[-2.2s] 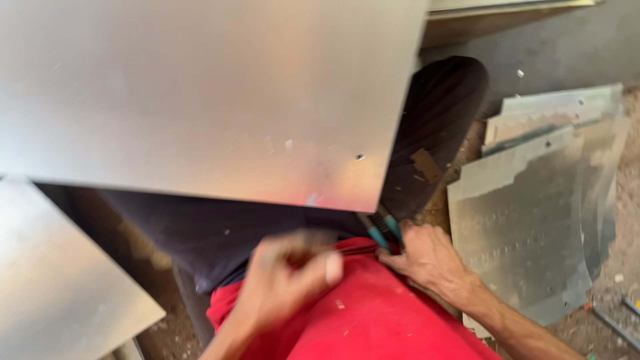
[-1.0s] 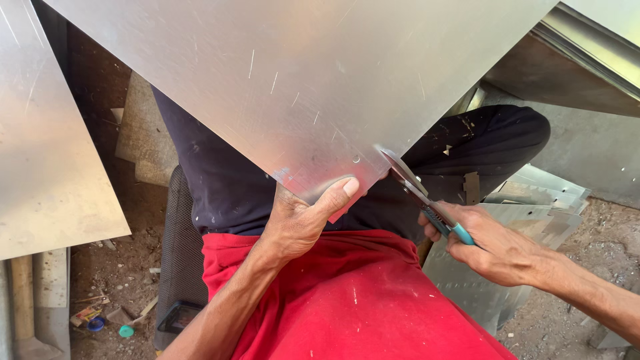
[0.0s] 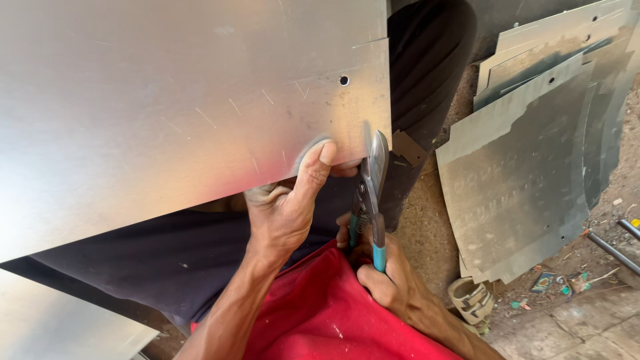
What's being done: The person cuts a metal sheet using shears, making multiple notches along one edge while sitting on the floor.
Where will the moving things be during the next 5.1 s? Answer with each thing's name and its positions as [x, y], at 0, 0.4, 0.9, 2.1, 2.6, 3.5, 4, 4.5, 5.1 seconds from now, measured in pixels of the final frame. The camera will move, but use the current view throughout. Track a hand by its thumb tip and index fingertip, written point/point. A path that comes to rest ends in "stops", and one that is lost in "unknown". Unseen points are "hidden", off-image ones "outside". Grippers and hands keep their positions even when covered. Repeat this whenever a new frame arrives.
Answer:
large silver metal sheet: [180, 95] [168, 101] [153, 101] [143, 45] [218, 15] [68, 143] [92, 160] [87, 177] [40, 155]
teal-handled shears: [370, 200] [358, 201] [355, 186] [433, 182] [406, 179] [405, 211] [342, 190] [323, 206] [380, 200]
left hand: [331, 153]/[338, 148] [310, 165]/[311, 155] [307, 186]/[308, 176] [292, 128]/[303, 121] [414, 123]/[414, 114] [197, 225]/[200, 212] [220, 246]/[200, 217] [228, 255]/[210, 227] [189, 235]/[198, 221]
right hand: [367, 274]/[341, 223] [348, 260]/[339, 249] [342, 245]/[333, 233] [412, 234]/[399, 220] [375, 249]/[358, 224] [435, 255]/[404, 222] [392, 233]/[363, 206] [361, 233]/[353, 220] [411, 254]/[383, 228]

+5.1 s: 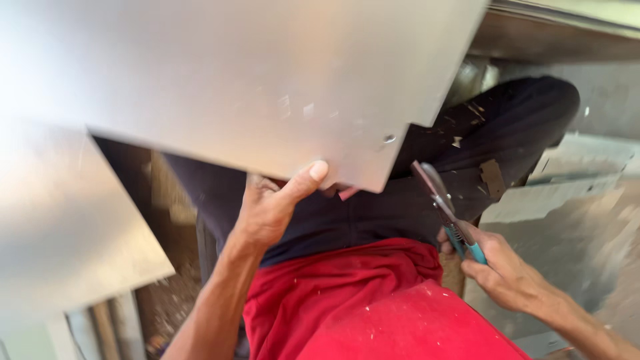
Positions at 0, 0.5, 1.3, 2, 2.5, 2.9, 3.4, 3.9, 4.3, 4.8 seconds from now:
large silver metal sheet: [250, 70] [341, 45] [323, 49] [337, 43] [329, 50] [309, 47] [300, 39] [314, 27] [308, 23] [289, 36]
teal-handled shears: [448, 213] [443, 200] [457, 205] [466, 189] [470, 190] [429, 178] [448, 201] [434, 217] [434, 223] [429, 218]
left hand: [328, 172]/[331, 166] [450, 133]/[454, 125] [419, 136]/[420, 132] [430, 129]/[431, 124] [428, 128]/[429, 122] [439, 126]/[435, 113] [485, 108]/[467, 96] [465, 128]/[449, 107] [488, 133]/[469, 125] [461, 128]/[449, 127]
right hand: [468, 266]/[442, 239] [431, 256]/[422, 237] [468, 252]/[461, 245] [463, 233]/[455, 227] [482, 234]/[480, 228] [400, 242]/[392, 217] [445, 238]/[447, 231] [427, 265]/[424, 263] [428, 266]/[428, 257] [425, 262]/[424, 256]

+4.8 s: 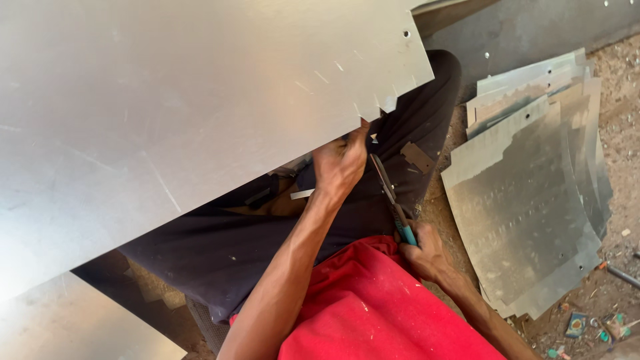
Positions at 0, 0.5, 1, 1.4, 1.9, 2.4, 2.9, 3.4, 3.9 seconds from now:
large silver metal sheet: [185, 105] [179, 124] [136, 164] [118, 155] [149, 127] [125, 162] [123, 204] [85, 263] [76, 272]
teal-handled shears: [394, 203] [381, 202] [328, 185] [325, 163] [325, 165] [353, 177] [279, 214] [291, 231] [262, 219]
left hand: [371, 121]/[366, 121] [188, 210]/[203, 215] [225, 181]/[239, 169] [226, 163]/[234, 156] [298, 117]/[295, 109] [258, 195]/[241, 174] [54, 337]/[73, 333] [169, 252]/[169, 243] [164, 265]/[162, 253]
right hand: [405, 245]/[404, 240] [403, 240]/[393, 238] [381, 218]/[363, 205] [383, 199]/[372, 189] [315, 232]/[314, 226] [379, 215]/[369, 208] [332, 234]/[331, 232] [359, 235]/[323, 224] [334, 212]/[322, 204]

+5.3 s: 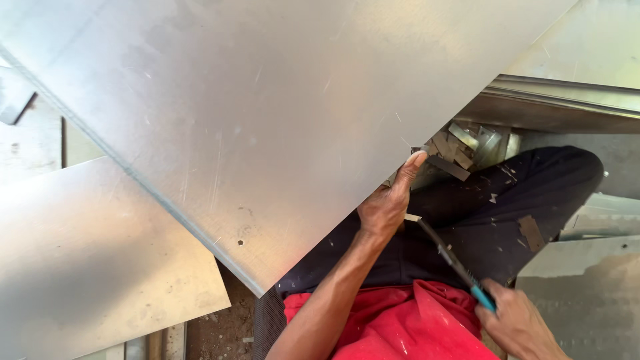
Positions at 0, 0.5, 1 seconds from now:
large silver metal sheet: [270, 105] [282, 97] [337, 84]
teal-handled shears: [455, 263] [447, 274] [447, 274]
small brown metal template: [531, 233] [542, 253] [555, 247]
left hand: [419, 160]/[409, 160] [328, 213]/[317, 191] [369, 207]/[362, 225]
right hand: [478, 303]/[480, 296] [525, 257]/[545, 239] [527, 231]/[550, 220]

